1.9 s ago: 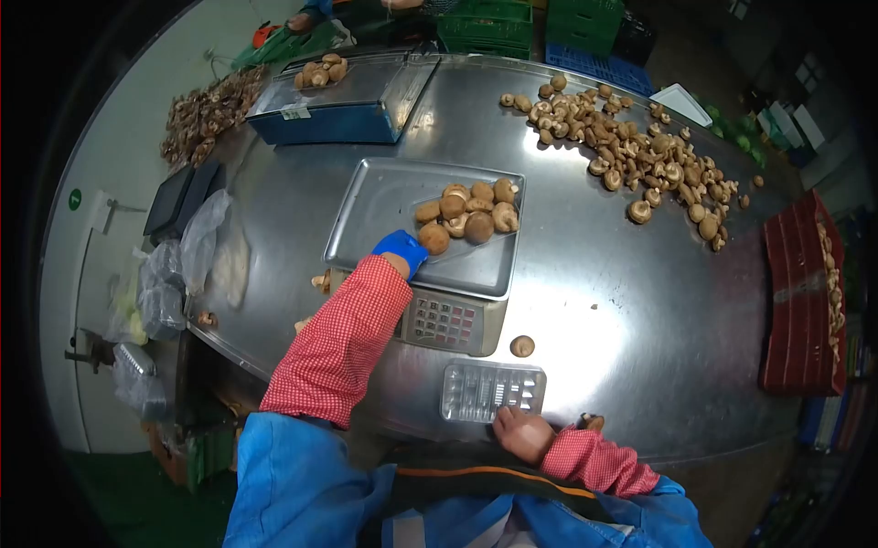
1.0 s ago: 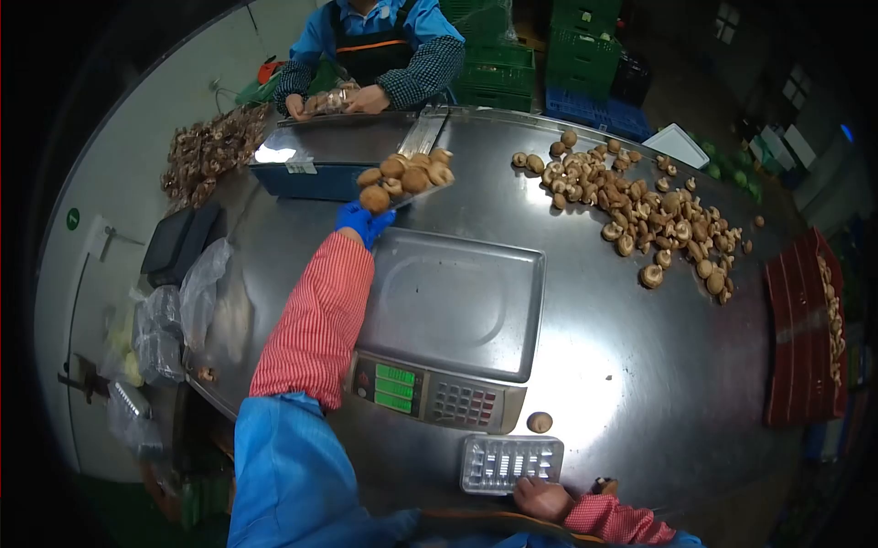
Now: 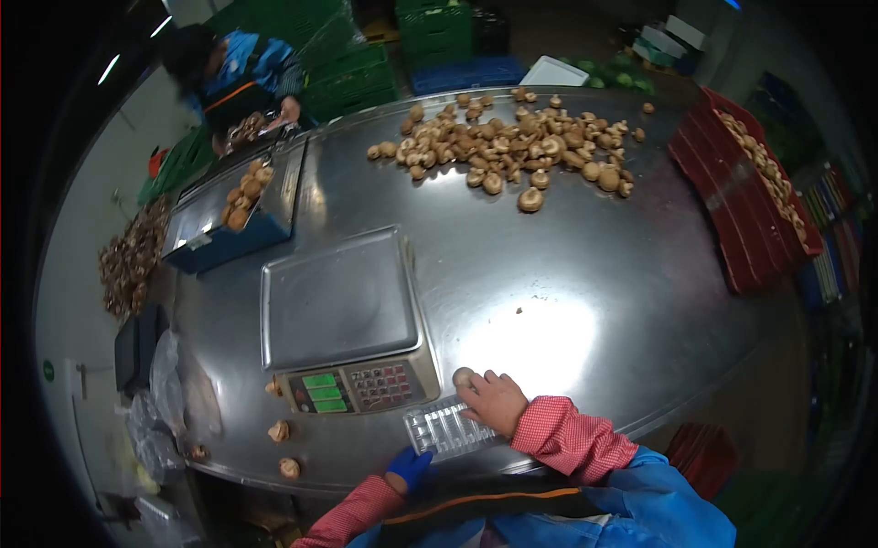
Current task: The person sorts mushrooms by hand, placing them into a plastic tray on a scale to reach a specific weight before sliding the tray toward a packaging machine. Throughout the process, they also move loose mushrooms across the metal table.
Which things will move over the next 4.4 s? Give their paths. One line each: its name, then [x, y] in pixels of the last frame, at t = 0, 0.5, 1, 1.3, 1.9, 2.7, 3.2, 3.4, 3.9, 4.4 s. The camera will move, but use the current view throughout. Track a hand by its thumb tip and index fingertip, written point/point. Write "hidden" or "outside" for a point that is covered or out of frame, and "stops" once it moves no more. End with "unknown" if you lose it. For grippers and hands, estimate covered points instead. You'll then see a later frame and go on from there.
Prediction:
stack of clear plastic trays: [450, 427] [490, 393] [528, 405] [510, 414] [512, 412] [498, 401] [514, 402] stops
clear plastic tray: hidden hidden hidden hidden hidden hidden [581, 354] [558, 395] [639, 247] [595, 180]
clear plastic tray: hidden hidden hidden hidden hidden [513, 357] [457, 310] stops
small brown mushroom: [464, 378] [570, 329] stops
left hand: [431, 457]/[433, 455] [483, 359]/[493, 337] [549, 386]/[564, 376] [530, 372]/[529, 351] [502, 388]/[505, 375] [510, 369]/[522, 360] [488, 392]/[452, 342] [508, 372]/[505, 351] [534, 224]/[505, 198] [558, 213]/[540, 158]
right hand: [472, 406]/[468, 389] [515, 438]/[519, 434] [529, 454]/[532, 443] [537, 443]/[533, 437] [538, 445]/[535, 439] [533, 406]/[529, 405] [594, 397]/[599, 395] [561, 421]/[565, 419] [650, 227]/[649, 226] [609, 162]/[608, 161]

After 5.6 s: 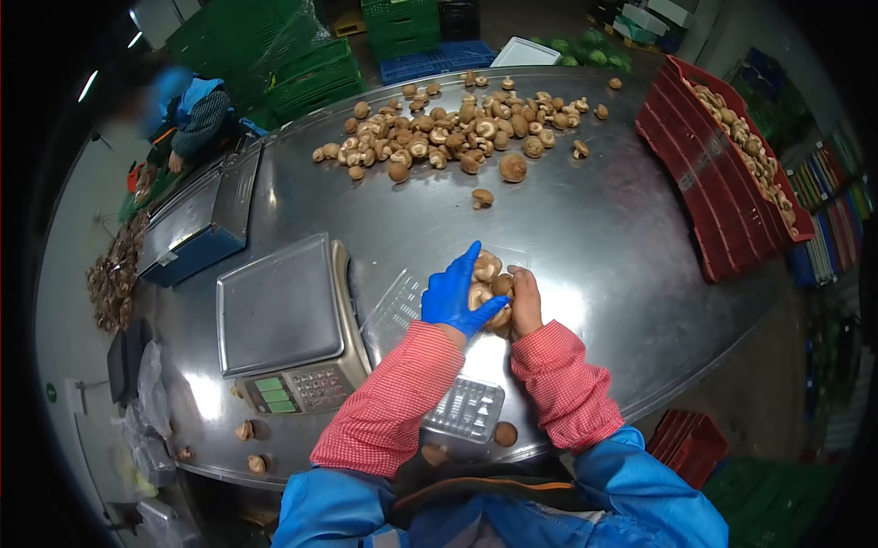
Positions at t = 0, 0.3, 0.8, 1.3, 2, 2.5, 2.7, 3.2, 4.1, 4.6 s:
clear plastic tray: [487, 290] [438, 299] [306, 293] [289, 296] [286, 288] [281, 288] [268, 293] [198, 230] [194, 208] [194, 208]
clear plastic tray: [395, 310] [395, 310] [395, 310] [395, 310] [395, 310] [395, 310] [395, 310] [467, 294] [549, 256] [486, 248]
small brown mushroom: [507, 327] [507, 327] [507, 327] [497, 318] [323, 235] hidden hidden hidden hidden hidden
left hand: [503, 300]/[480, 251] [422, 285]/[400, 251] [303, 265]/[302, 248] [233, 302]/[234, 293] [292, 332]/[281, 332] [276, 323]/[271, 315] [265, 328]/[262, 310] [196, 256]/[198, 252] [387, 263]/[375, 211] [456, 271]/[437, 207]
right hand: [517, 273]/[506, 267] [476, 283]/[468, 276] [323, 302]/[326, 299] [488, 329]/[495, 307] [318, 243]/[320, 227] [342, 297]/[343, 278] [412, 342]/[416, 319] [449, 312]/[463, 283] [558, 259]/[561, 253] [511, 223]/[511, 224]

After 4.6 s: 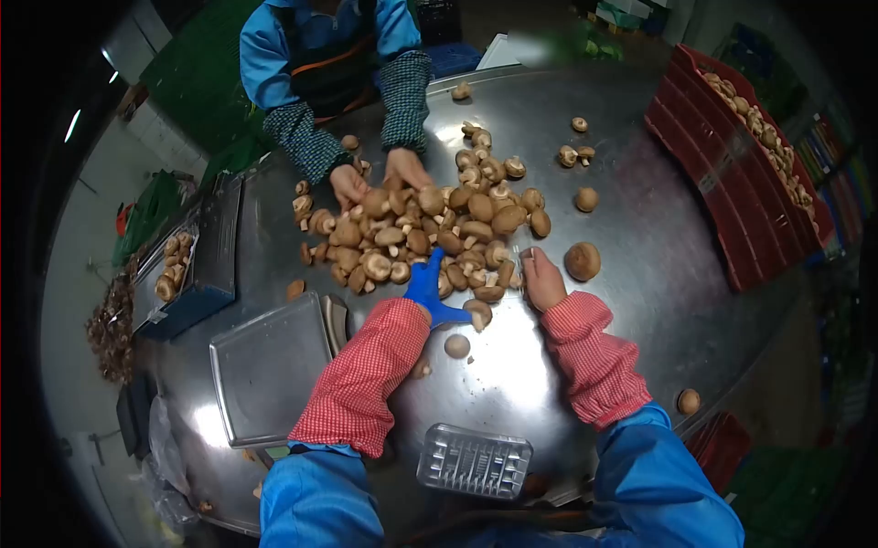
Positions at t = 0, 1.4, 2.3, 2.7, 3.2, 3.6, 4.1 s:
clear plastic tray: [497, 281] [345, 362] [291, 375] [291, 375] [301, 362] stops
brown mushroom with pale underside: hidden hidden [304, 344] [281, 335] stops
large brown mushroom: hidden hidden [318, 267] [318, 267] [324, 274] [329, 279] [285, 413]
left hand: [468, 321]/[438, 247] [328, 337]/[326, 309] [293, 407]/[260, 362] [286, 410]/[250, 366] [296, 404]/[261, 370] [237, 387]/[229, 368] [226, 420]/[226, 405]
right hand: [526, 258]/[526, 258] [427, 378]/[442, 344] [303, 358]/[316, 343] [270, 331]/[286, 314] [277, 290]/[277, 271] [311, 302]/[317, 268] [343, 390]/[334, 375]

